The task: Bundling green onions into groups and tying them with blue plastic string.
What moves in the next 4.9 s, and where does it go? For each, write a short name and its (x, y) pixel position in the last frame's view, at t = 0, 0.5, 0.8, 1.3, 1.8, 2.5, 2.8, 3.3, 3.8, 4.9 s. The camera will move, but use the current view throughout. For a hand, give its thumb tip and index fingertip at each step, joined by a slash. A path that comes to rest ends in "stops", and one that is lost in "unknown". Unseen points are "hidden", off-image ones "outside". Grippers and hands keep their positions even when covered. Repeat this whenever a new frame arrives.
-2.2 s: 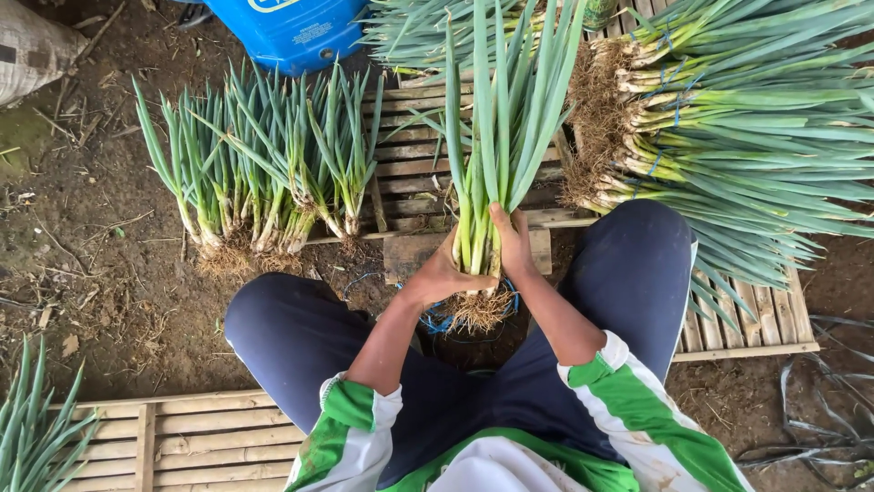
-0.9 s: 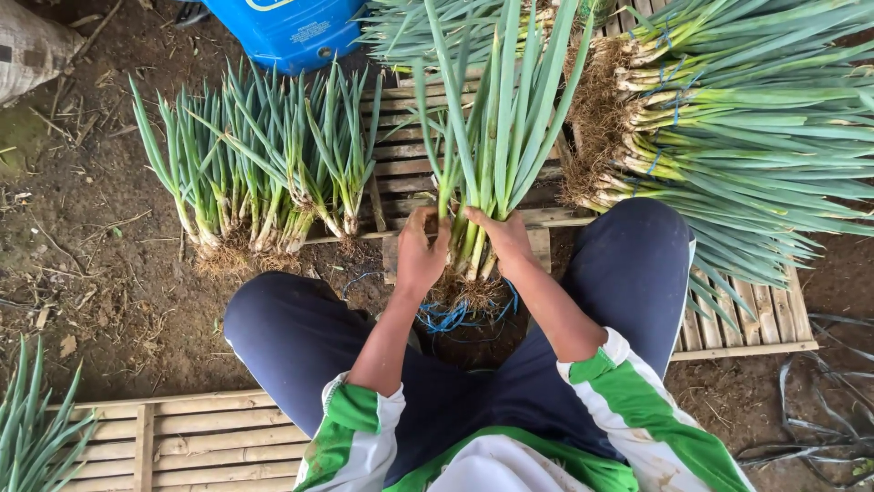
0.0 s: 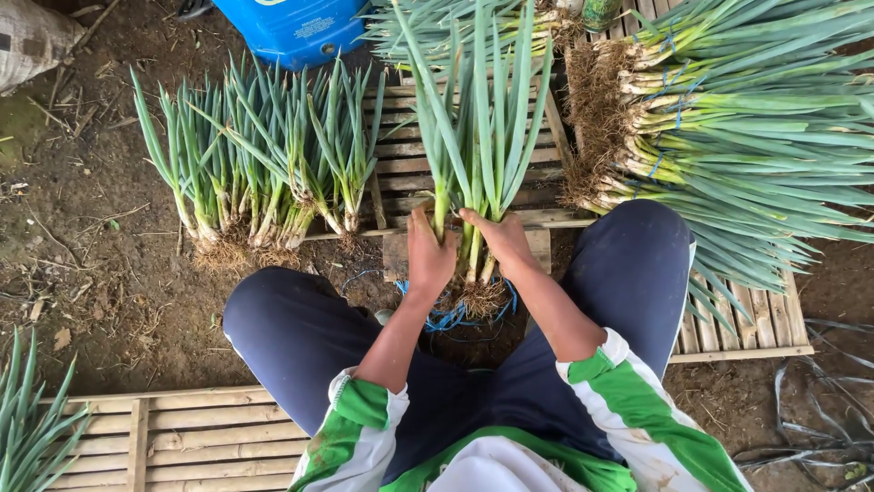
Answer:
bunch of green onions: (481, 161) (475, 162) (496, 161) (512, 157) (509, 160) (497, 158) (504, 159) (536, 160) (479, 152) (466, 180)
left hand: (446, 239)/(428, 206) (445, 230)/(433, 204) (376, 213)/(354, 185) (480, 230)/(460, 208) (473, 220)/(462, 199) (488, 275)/(456, 207) (483, 282)/(460, 211) (475, 264)/(464, 204) (482, 264)/(467, 227) (492, 268)/(471, 250)
right hand: (468, 210)/(505, 220) (453, 216)/(502, 217) (448, 191)/(492, 204) (479, 190)/(501, 200) (479, 210)/(518, 212) (463, 214)/(472, 213) (442, 205)/(496, 209) (464, 190)/(513, 208) (474, 193)/(475, 189) (467, 192)/(489, 212)

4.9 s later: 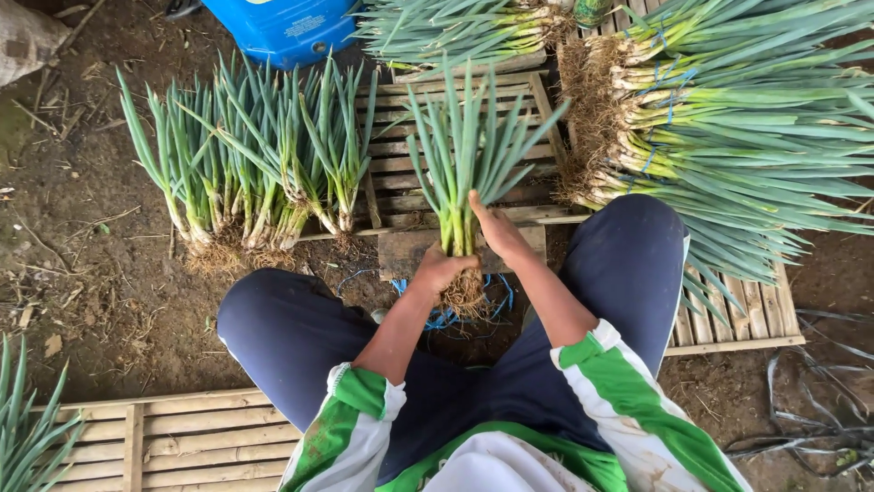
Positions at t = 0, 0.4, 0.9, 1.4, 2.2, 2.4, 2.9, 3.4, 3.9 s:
bunch of green onions: (460, 178) (426, 164) (462, 161) (467, 163) (485, 153) (489, 148) (487, 149) (464, 149) (441, 147)
blue plastic string: hidden (462, 207) (404, 213) (409, 215) (413, 229) (408, 217) (393, 239) (384, 214) (389, 222)
left hand: (488, 265)/(466, 247) (450, 246)/(427, 224) (478, 263)/(464, 229) (486, 264)/(441, 214) (478, 263)/(450, 189) (488, 274)/(457, 176) (481, 267)/(452, 200) (464, 256)/(429, 199) (457, 249)/(425, 193)
right hand: (461, 189)/(484, 210) (471, 219)/(472, 207) (460, 214)/(456, 211) (471, 222)/(473, 202) (462, 218)/(465, 193) (466, 220)/(466, 194) (473, 223)/(469, 199) (473, 233)/(478, 222) (472, 212)/(468, 205)

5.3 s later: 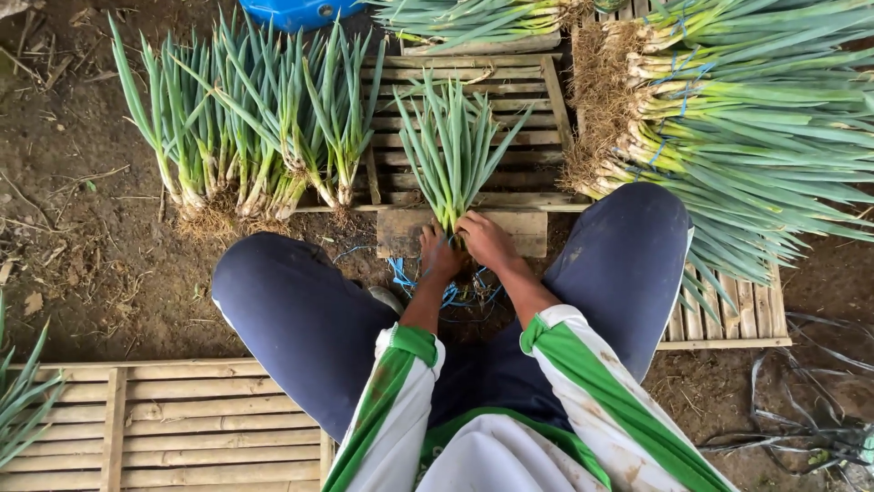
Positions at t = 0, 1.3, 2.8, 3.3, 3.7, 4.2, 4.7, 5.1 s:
left hand: (469, 249)/(433, 219) (451, 230)/(452, 230) (448, 232)/(451, 230) (449, 231)/(455, 233) (451, 229)/(456, 232) (448, 228)/(455, 232) (442, 230)/(445, 234) (446, 233)/(448, 237)
right hand: (462, 234)/(461, 233) (469, 223)/(464, 218) (466, 233)/(461, 224) (459, 237)/(458, 230) (467, 233)/(470, 225) (468, 227)/(472, 222) (483, 230)/(484, 228) (469, 215)/(468, 215)

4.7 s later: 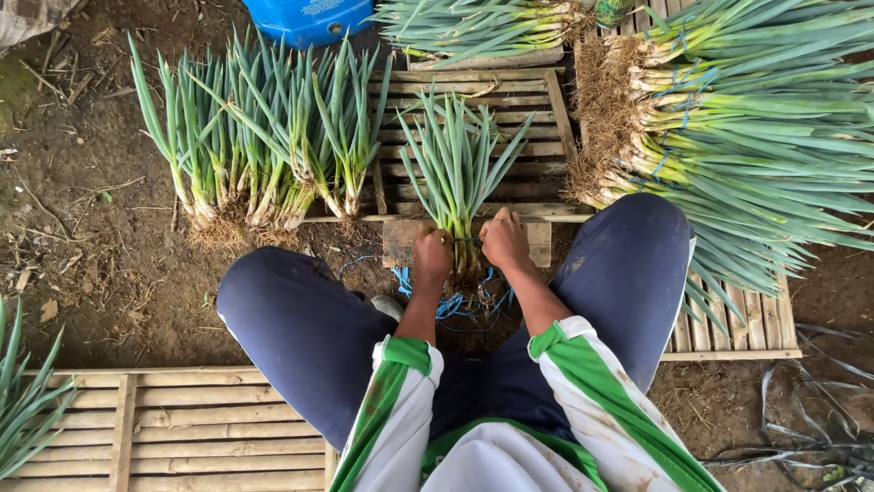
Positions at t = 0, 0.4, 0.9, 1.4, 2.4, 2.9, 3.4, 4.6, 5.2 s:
right hand: (486, 238)/(487, 236) (473, 223)/(471, 223) (465, 229)/(458, 224) (472, 225)/(468, 222) (469, 232)/(471, 234) (462, 229)/(460, 226) stops

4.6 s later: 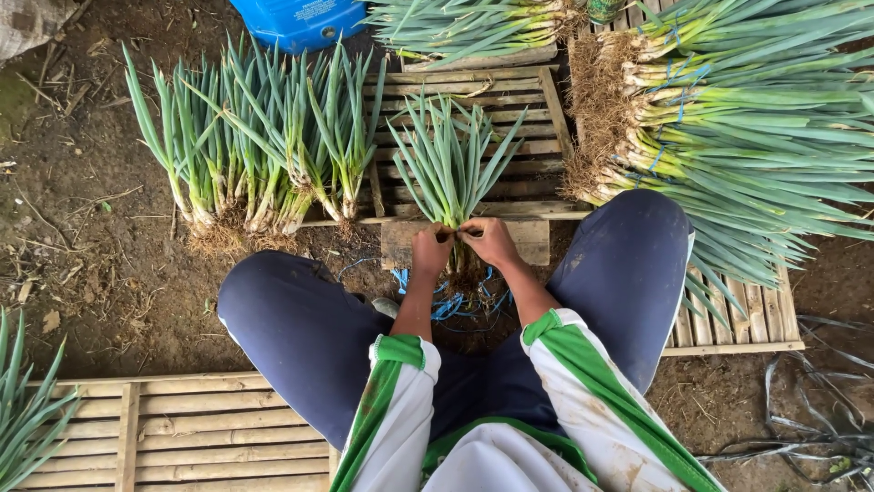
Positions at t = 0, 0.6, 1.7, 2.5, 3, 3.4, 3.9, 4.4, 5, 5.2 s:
right hand: (460, 231)/(457, 227) (459, 227)/(458, 224) (464, 237)/(458, 227) (457, 245)/(464, 234) (462, 241)/(462, 233) (466, 239)/(470, 235) (477, 240)/(474, 236) stops

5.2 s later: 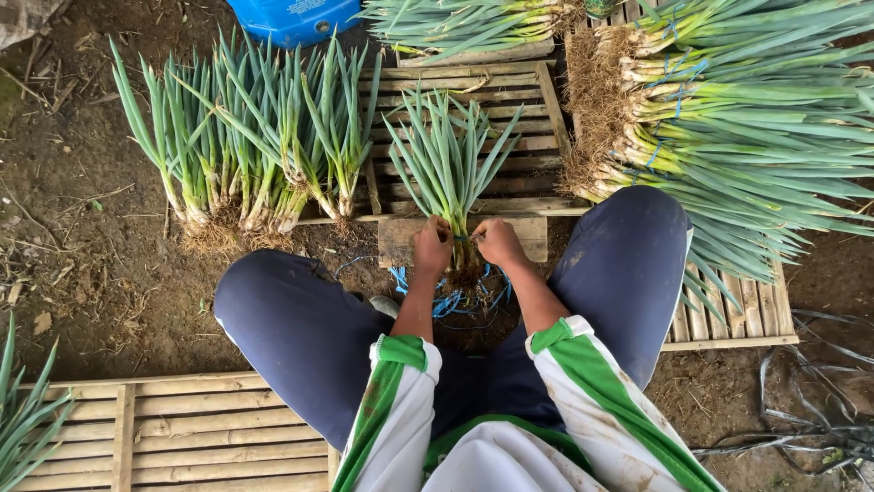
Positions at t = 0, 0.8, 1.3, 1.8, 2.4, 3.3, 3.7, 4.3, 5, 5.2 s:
bunch of green onions: (447, 182) (445, 184) (449, 170) (637, 79) outside (737, 37) stops
blue plastic string: (462, 238) (453, 238) (450, 217) (569, 153) outside (681, 42) stops
blue plastic string: hidden hidden hidden hidden hidden hidden (430, 300) (422, 300) (442, 211) (461, 200)
left hand: (447, 236)/(446, 228) (473, 246)/(434, 242) (468, 228)/(426, 227) (561, 200)/(548, 127) (455, 198)/(451, 174) (376, 173)/(377, 156) (363, 169)/(361, 151) (349, 168)/(348, 148) (419, 186)/(427, 188) (452, 216)/(455, 207)
right hand: (478, 240)/(474, 239) (461, 224)/(474, 239) (455, 197)/(479, 209) (565, 123)/(601, 123) outside/(776, 22) (530, 112)/(532, 104) (446, 292)/(440, 298) (428, 306)/(415, 299) (453, 184)/(451, 176) (478, 171)/(475, 163)

